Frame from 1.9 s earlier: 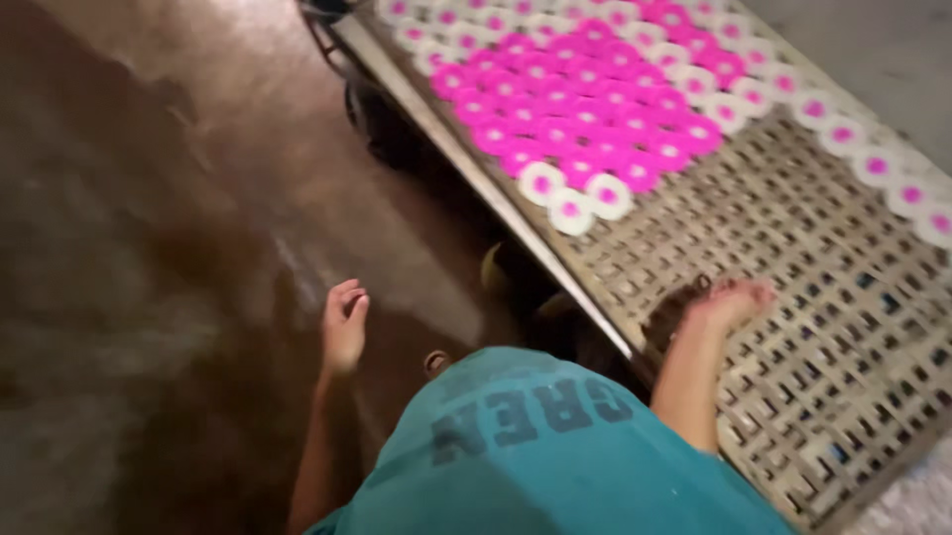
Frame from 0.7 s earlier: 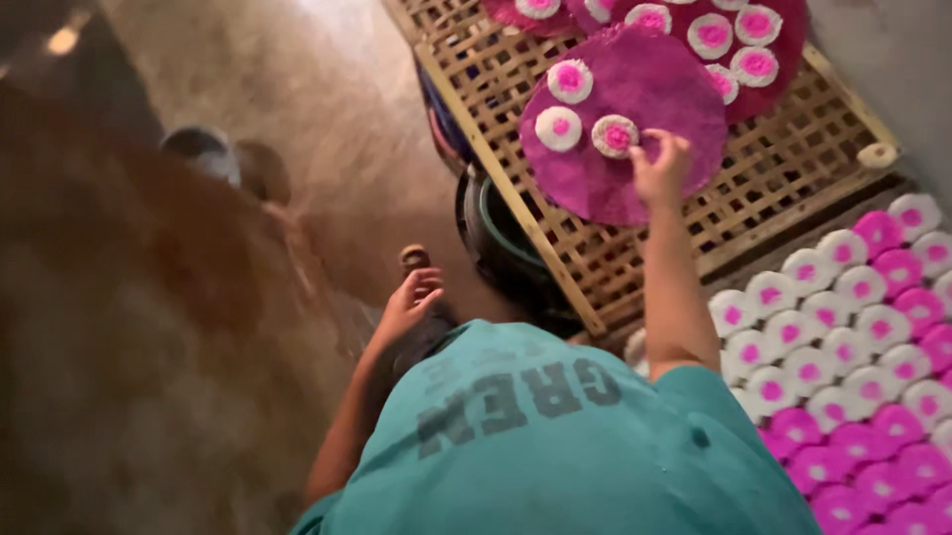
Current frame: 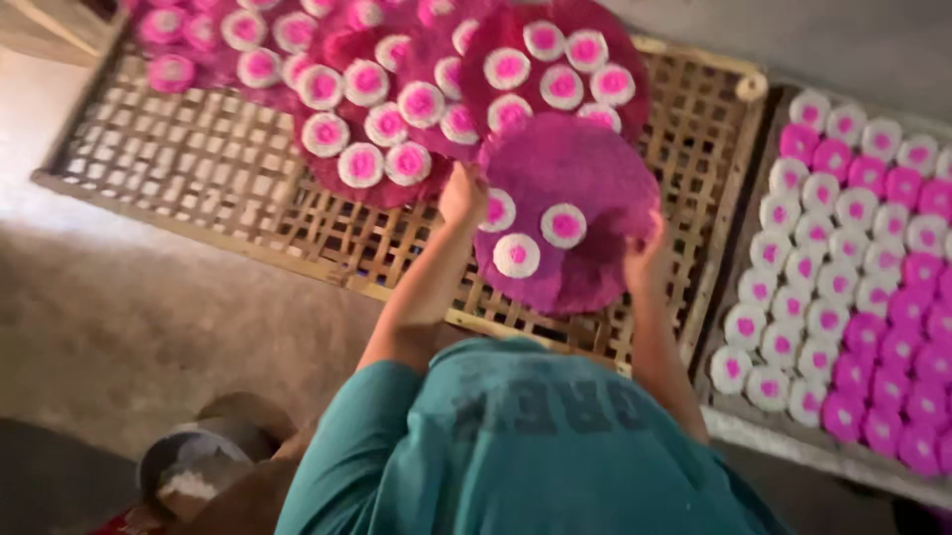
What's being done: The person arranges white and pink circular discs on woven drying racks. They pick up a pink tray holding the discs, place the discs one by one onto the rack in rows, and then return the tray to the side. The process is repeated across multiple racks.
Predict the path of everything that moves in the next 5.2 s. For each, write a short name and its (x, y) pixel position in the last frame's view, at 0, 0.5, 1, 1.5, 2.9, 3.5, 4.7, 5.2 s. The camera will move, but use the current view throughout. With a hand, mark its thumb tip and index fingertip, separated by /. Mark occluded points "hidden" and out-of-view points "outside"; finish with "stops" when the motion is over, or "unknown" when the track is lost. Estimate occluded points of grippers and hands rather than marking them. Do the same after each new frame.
purple-pink round sheet: (568, 213) (678, 89) (655, 95) (626, 71) (440, 254) (458, 222) (771, 343) (836, 377)
white disc with pink center: (516, 256) (638, 192) (673, 190) (634, 154) hidden hidden hidden (443, 346)
white disc with pink center: (562, 226) (666, 116) (667, 108) (631, 82) (460, 259) (472, 228) hidden (803, 354)
white disc with pink center: (495, 210) (607, 159) (629, 157) (595, 120) (417, 328) (419, 294) (744, 329) (771, 404)
left hand: (483, 173)/(470, 159) (538, 118)/(538, 113) (553, 109)/(548, 92) (519, 61)/(499, 30) (363, 266)/(351, 259) (371, 232)/(366, 222) (659, 232)/(647, 197) (697, 301)/(700, 272)
right hand: (633, 222)/(649, 200) (745, 129)/(760, 109) (713, 127)/(728, 107) (693, 92)/(721, 60) (523, 264)/(543, 243) (527, 230)/(541, 227) (831, 373)/(852, 364) (889, 412)/(916, 407)

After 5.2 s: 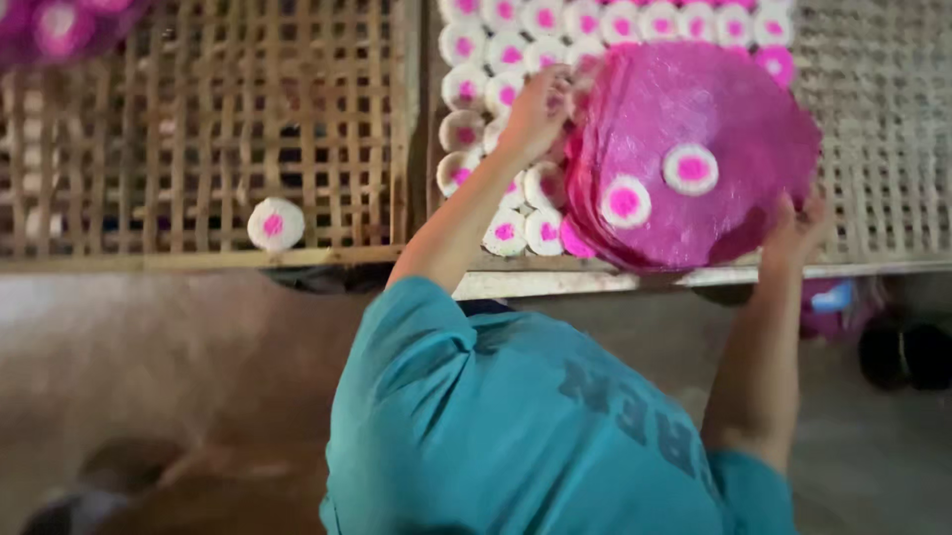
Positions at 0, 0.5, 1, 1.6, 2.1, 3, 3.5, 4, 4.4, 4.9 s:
purple-pink round sheet: (692, 156) (443, 109) stops
white disc with pink center: (275, 224) (231, 171) (373, 137) (668, 84) outside outside stops
white disc with pink center: (690, 169) (656, 167) (656, 167) (432, 167) (423, 170) (511, 107) (625, 28) outside outside outside
white disc with pink center: (625, 202) (382, 151) (382, 151) (382, 151) (382, 151) (382, 151) (382, 151) (348, 167) (353, 180) (640, 31)
left hand: (555, 123)/(552, 87) (237, 180)/(202, 171) (378, 156)/(357, 117) (450, 153)/(429, 119) (428, 156)/(416, 157) (538, 95)/(533, 87) (486, 100)/(458, 79) (334, 157)/(317, 156) (351, 183)/(341, 169) (418, 164)/(380, 142)
right hand: (780, 207)/(809, 197) (810, 282)/(826, 284) (558, 213)/(552, 190) (685, 81)/(689, 69) outside (734, 11)/(730, 6) (642, 26)/(641, 18) (646, 23)/outside (556, 105)/(534, 88) (644, 35)/(644, 15)

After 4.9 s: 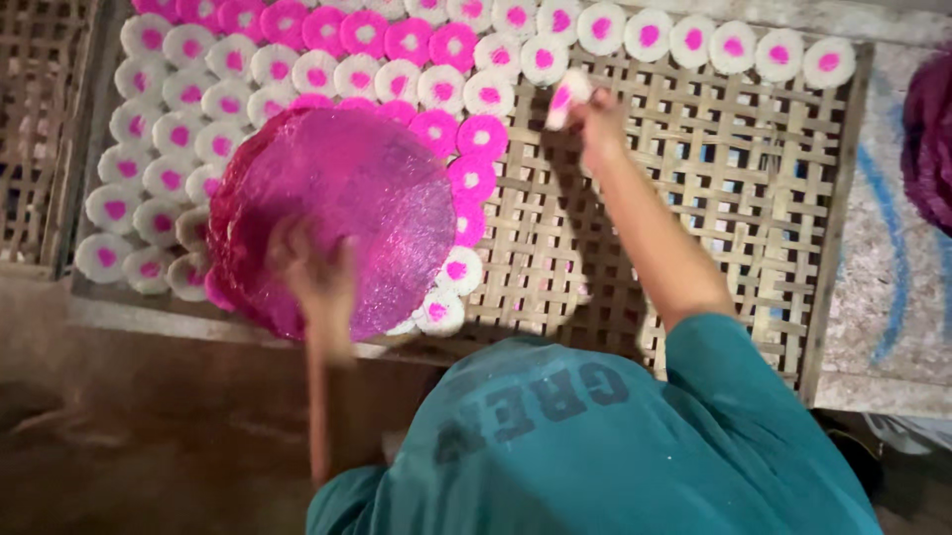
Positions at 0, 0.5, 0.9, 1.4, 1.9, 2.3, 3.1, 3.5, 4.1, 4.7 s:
purple-pink round sheet: (335, 223) (344, 224) (521, 102) outside outside outside outside outside stops
dark red-pink round sheet: hidden hidden (301, 220) (301, 220) (301, 220) (301, 220) (301, 220) (301, 220) (303, 249) (464, 210)
white disc with pink center: (565, 101) (576, 64) (552, 70) stops
white disc with pink center: hidden hidden hidden (362, 190) (362, 190) (362, 190) (361, 184) (529, 173) (604, 93) (581, 82)
white disc with pink center: hidden hidden hidden (372, 251) (372, 251) (372, 251) (372, 251) (372, 251) (372, 251) (510, 178)
white disc with pink center: hidden hidden hidden (321, 161) (321, 161) (321, 161) (321, 161) (321, 161) (321, 161) (454, 157)
left hand: (354, 239)/(312, 218) (256, 243)/(245, 231) (471, 165)/(445, 103) (372, 202)/(337, 174) (375, 229)/(336, 206) (357, 247)/(321, 223) (360, 188)/(338, 178) (462, 217)/(434, 183) (396, 216)/(389, 239) (461, 174)/(442, 150)
right hand: (569, 105)/(568, 87) (571, 69)/(588, 31) (553, 97)/(526, 78) outside outside outside (556, 184)/(553, 170) (531, 167)/(527, 157) (617, 88)/(632, 63) (518, 201)/(516, 186)

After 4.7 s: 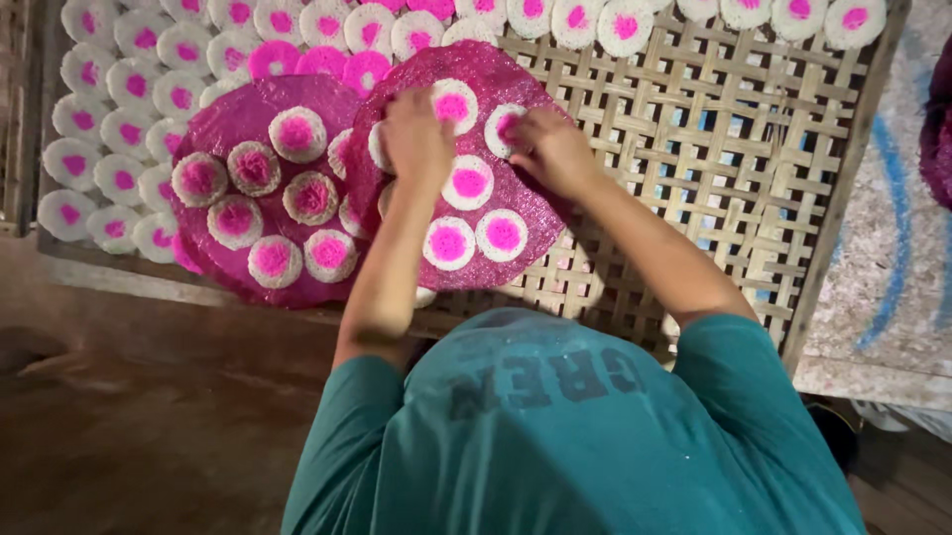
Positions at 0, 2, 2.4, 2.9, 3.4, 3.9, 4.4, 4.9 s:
white disc with pink center: (507, 131) (649, 41) stops
white disc with pink center: (451, 107) (690, 55) stops
white disc with pink center: (469, 181) (472, 172) (670, 74) (744, 47) (738, 64) stops
white disc with pink center: (387, 144) (387, 144) (389, 136) (406, 125) (724, 76) (795, 73) (775, 79) (775, 79)
white disc with pink center: (501, 235) (501, 235) (501, 235) (501, 235) (516, 223) (512, 222) (802, 85) (844, 58)
left hand: (455, 125)/(436, 97) (476, 179)/(471, 179) (409, 135)/(398, 109) (407, 133)/(399, 132) (514, 219)/(520, 176) (502, 217)/(494, 215) (438, 126)/(427, 107) (331, 162)/(316, 154)
right hand: (514, 155)/(512, 139) (593, 94)/(597, 108) (677, 79)/(687, 61) (747, 53)/(797, 17) (718, 89)/(752, 66) (734, 86)/(748, 71) (779, 85)/(812, 72) (824, 62)/(894, 27)

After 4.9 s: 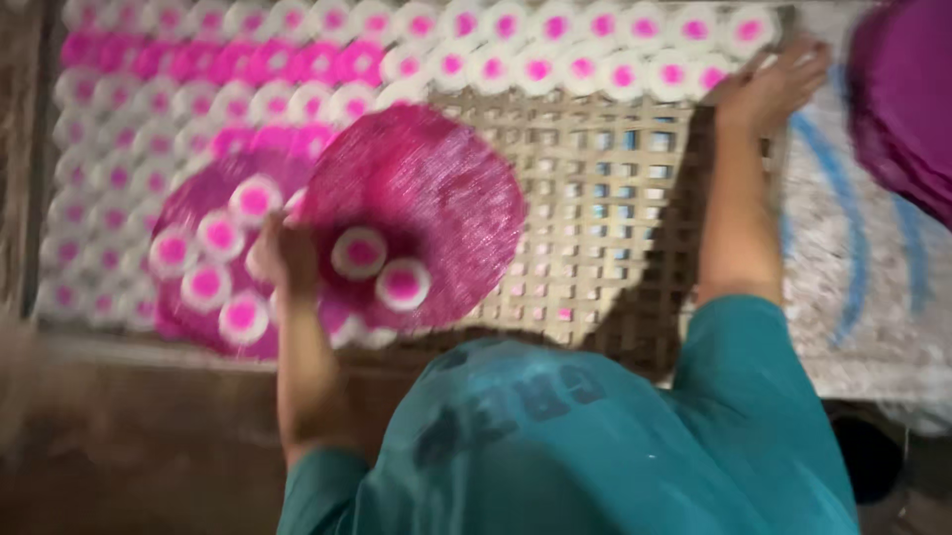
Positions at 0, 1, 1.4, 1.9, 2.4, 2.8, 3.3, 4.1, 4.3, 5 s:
dark red-pink round sheet: (414, 215) (233, 205) (278, 183) (266, 221) (266, 221) (266, 221) (248, 233) (898, 156) outside (943, 168)
white disc with pink center: (762, 71) (772, 97) stops
white disc with pink center: (359, 253) (253, 263) (303, 224) (470, 115) (453, 121) stops
white disc with pink center: (403, 284) (271, 276) (291, 277) (291, 277) (313, 273) (453, 167) (480, 134) (501, 124) stops
left hand: (303, 226)/(288, 221) (180, 273)/(173, 261) (268, 251)/(252, 237) (274, 287)/(242, 271) (343, 268)/(328, 263) (391, 274)/(360, 246) (355, 262)/(354, 239) (364, 265)/(353, 244) (378, 277)/(364, 255) (314, 216)/(285, 199)
right hand: (752, 75)/(806, 37) (381, 222)/(368, 212) (320, 245)/(319, 222) (474, 112)/(478, 111) (427, 153)/(437, 150) (462, 171)/(459, 159) (464, 144)/(477, 120) unknown

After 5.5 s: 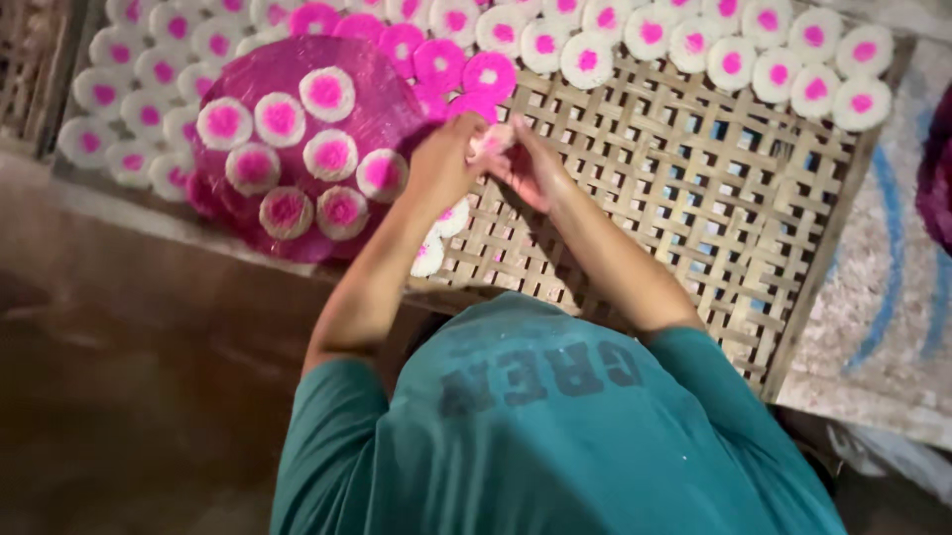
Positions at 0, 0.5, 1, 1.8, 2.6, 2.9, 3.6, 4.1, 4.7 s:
white disc with pink center: (492, 144) (630, 85) (633, 71) stops
white disc with pink center: (327, 94) (338, 109) (514, 134) (676, 92) (658, 85) stops
white disc with pink center: (330, 155) (330, 155) (330, 155) (348, 170) (547, 159) (694, 110) (690, 101) stops
white disc with pink center: (382, 174) (382, 174) (382, 174) (382, 174) (382, 174) (366, 193) (602, 141) (725, 113) (735, 104)
white disc with pink center: (223, 123) (223, 123) (223, 123) (223, 123) (223, 123) (223, 123) (223, 123) (203, 146) (331, 88)
left hand: (476, 152)/(470, 119) (331, 117)/(309, 95) (486, 153)/(477, 123) (336, 172)/(347, 149) (399, 181)/(383, 154) (358, 192)/(343, 185) (390, 165)/(383, 144) (210, 164)/(176, 157) (342, 120)/(312, 82)
right hand: (519, 130)/(498, 131) (635, 84)/(644, 67) (548, 127)/(526, 127) (664, 98)/(685, 74) (565, 156)/(563, 142) (698, 108)/(709, 92) (600, 147)/(606, 138) (727, 114)/(757, 99) (482, 153)/(470, 139)

